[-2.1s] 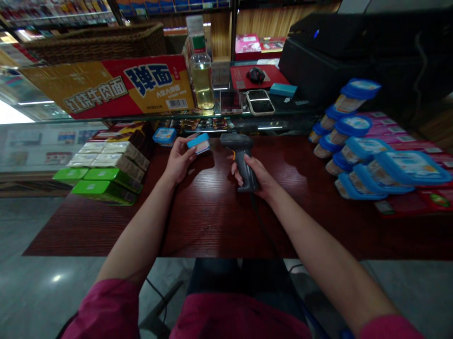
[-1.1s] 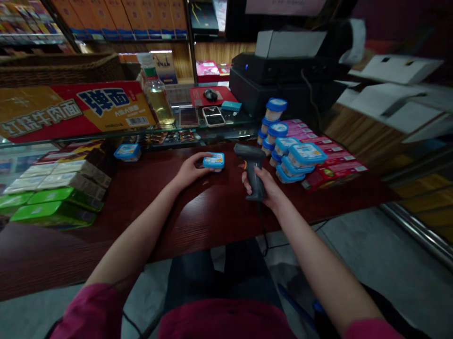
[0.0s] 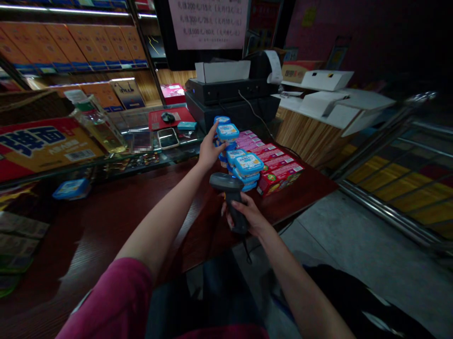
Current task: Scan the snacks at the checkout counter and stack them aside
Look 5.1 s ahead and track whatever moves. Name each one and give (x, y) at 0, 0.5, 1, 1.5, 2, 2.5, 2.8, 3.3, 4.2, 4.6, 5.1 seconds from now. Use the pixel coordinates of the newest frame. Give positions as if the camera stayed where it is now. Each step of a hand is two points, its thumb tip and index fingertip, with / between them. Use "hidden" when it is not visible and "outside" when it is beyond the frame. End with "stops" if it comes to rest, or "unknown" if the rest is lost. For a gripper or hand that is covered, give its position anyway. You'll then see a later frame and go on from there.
gray barcode scanner: (232, 199) (183, 191) (142, 191) (148, 189) (146, 191) (152, 187) (157, 184) (164, 183) (262, 196) (262, 196) (279, 188)
blue-lidded snack tub: (72, 189) (72, 189) (77, 187) (116, 186) (112, 185) (116, 186) (133, 186) (142, 187) (241, 141) (241, 146) (242, 147)
left hand: (227, 145)/(221, 121) (146, 181)/(132, 162) (104, 192)/(85, 182) (103, 189)/(112, 182) (97, 187)/(107, 184) (120, 189)/(115, 183) (131, 197)/(133, 183) (142, 197)/(141, 186) (239, 147)/(241, 138) (238, 150)/(241, 143) (240, 149)/(239, 144)
right hand: (231, 201)/(226, 197) (179, 188)/(179, 191) (134, 189)/(140, 194) (142, 185)/(144, 192) (140, 186)/(140, 196) (145, 181)/(147, 190) (149, 178)/(152, 186) (156, 174)/(158, 181) (263, 196)/(253, 198) (262, 196)/(254, 199) (280, 187)/(268, 186)

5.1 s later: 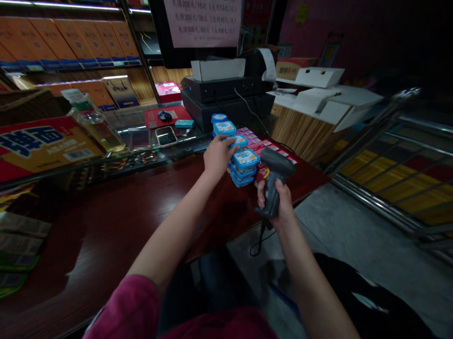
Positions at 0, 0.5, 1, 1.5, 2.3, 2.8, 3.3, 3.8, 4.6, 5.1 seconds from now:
gray barcode scanner: (274, 180) (200, 195) (107, 226) (111, 231) (141, 209) (151, 202) (214, 190) (210, 189) (214, 181) (135, 200)
green snack box: outside outside outside outside (76, 214) (97, 214) (148, 197) (201, 149) (203, 146) (203, 146)
left hand: (237, 146)/(236, 141) (158, 176)/(154, 164) outside (11, 286)/outside (82, 212)/(75, 214) (119, 212)/(93, 210) (155, 206)/(150, 189) (202, 155)/(193, 152) (185, 168)/(179, 162) (42, 238)/(6, 238)
right hand: (276, 178)/(264, 179) (195, 195)/(193, 194) (96, 218)/(101, 227) (101, 220)/(102, 234) (136, 196)/(126, 211) (150, 190)/(140, 203) (213, 184)/(206, 191) (215, 184)/(208, 190) (215, 176)/(208, 181) (132, 191)/(126, 200)

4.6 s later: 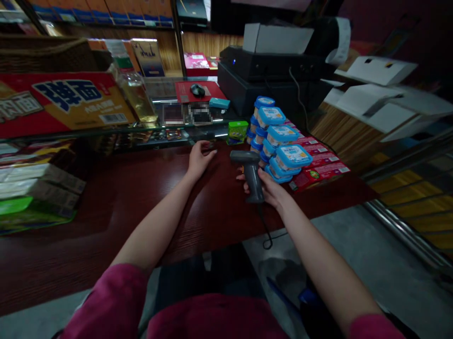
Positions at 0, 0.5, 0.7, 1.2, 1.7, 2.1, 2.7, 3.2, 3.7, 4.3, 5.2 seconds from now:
gray barcode scanner: (251, 172) (167, 176) (126, 198) (138, 201) (138, 201) (144, 193) (151, 191) (232, 178) (249, 175) (248, 173) (120, 202)
green snack box: (32, 213) (32, 213) (14, 214) (32, 207) (84, 194) (72, 200) (73, 203) (186, 168) (238, 137) stops
left hand: (216, 152)/(210, 145) (81, 196)/(51, 190) (40, 212)/outside (52, 212)/(1, 219) (87, 204)/(61, 202) (70, 213)/(65, 204) (73, 216)/(66, 207) (185, 176)/(176, 168) (234, 146)/(227, 143) (228, 149)/(221, 143) outside
right hand: (255, 168)/(242, 171) (166, 167)/(158, 174) (125, 196)/(121, 198) (139, 200)/(130, 203) (141, 198)/(130, 201) (147, 186)/(132, 194) (155, 185)/(139, 192) (234, 177)/(225, 176) (253, 176)/(243, 173) (251, 173)/(242, 172) (126, 194)/(104, 204)

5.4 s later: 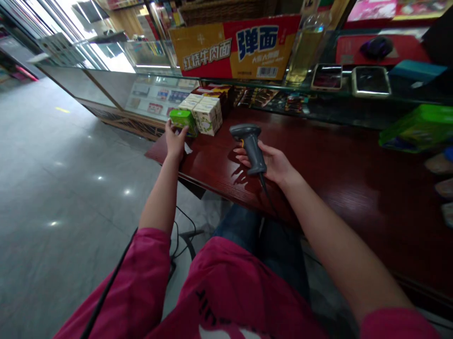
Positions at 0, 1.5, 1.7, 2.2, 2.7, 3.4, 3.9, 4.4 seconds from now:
gray barcode scanner: (250, 146) (330, 155) (333, 155) (426, 185) outside outside (428, 189) (266, 136)
green snack box: (183, 121) (286, 120) (289, 120) (355, 139) (434, 140) (443, 131) (438, 136) (438, 136)
left hand: (191, 124)/(177, 118) (283, 111)/(284, 116) (287, 116)/(282, 116) (354, 140)/(340, 124) (407, 148)/(400, 131) (394, 144)/(386, 134) (354, 145)/(358, 136) (207, 120)/(188, 110)
right hand: (256, 142)/(241, 141) (339, 150)/(313, 148) (342, 149)/(318, 148) (437, 184)/(408, 175) outside/(450, 207) outside/(443, 194) (440, 189)/(415, 179) (270, 134)/(258, 135)

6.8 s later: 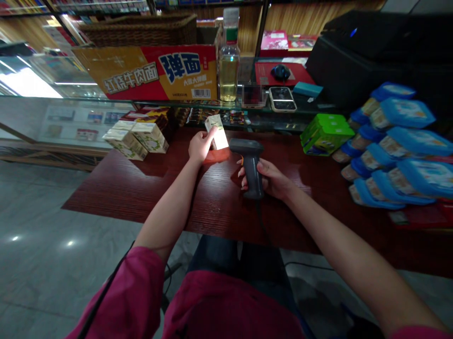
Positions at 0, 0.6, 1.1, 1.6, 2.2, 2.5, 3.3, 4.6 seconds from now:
gray barcode scanner: (251, 165) (269, 157) (319, 180) (357, 201) (359, 201) (339, 193) (222, 154) (226, 154)
cream snack box: (217, 132) (224, 142) (251, 149) (315, 153) (337, 146) stops
cream snack box: (150, 137) (150, 137) (150, 137) (150, 137) (150, 137) (150, 137) (150, 137) (189, 134)
left hand: (214, 128)/(211, 140) (228, 157)/(223, 133) (247, 163)/(239, 150) (303, 167)/(299, 154) (318, 159)/(312, 148) (306, 167)/(305, 151) (162, 142)/(147, 125) (193, 144)/(178, 137)
right hand: (256, 164)/(243, 164) (274, 157)/(263, 156) (325, 184)/(310, 176) (365, 208)/(346, 194) (366, 207)/(345, 192) (346, 198)/(331, 189) (223, 150)/(216, 154) (226, 150)/(222, 153)

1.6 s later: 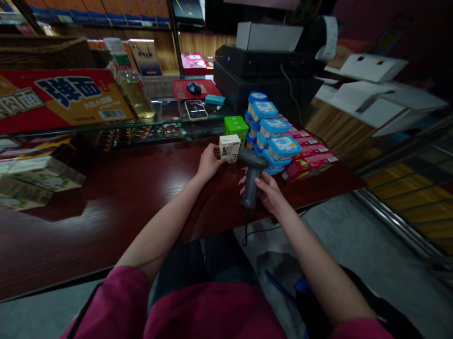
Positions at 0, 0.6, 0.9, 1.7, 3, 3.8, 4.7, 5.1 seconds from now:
gray barcode scanner: (252, 175) (253, 175) (241, 173) (144, 170) (149, 169) (153, 172) (195, 170) (243, 181)
cream snack box: (229, 148) (242, 139) stops
cream snack box: (50, 173) (50, 173) (50, 173) (50, 173) (111, 158) (125, 150) (153, 163) (157, 162)
left hand: (228, 161)/(221, 151) (237, 151)/(229, 144) (229, 160)/(224, 148) (68, 176)/(36, 162) (117, 168)/(95, 165) (130, 148)/(123, 153) (150, 172)/(153, 166) (154, 173)/(146, 159)
right hand: (254, 178)/(248, 172) (253, 178)/(247, 171) (242, 175)/(239, 172) (141, 166)/(140, 171) (146, 165)/(146, 169) (152, 169)/(152, 172) (194, 169)/(191, 168) (242, 182)/(239, 177)

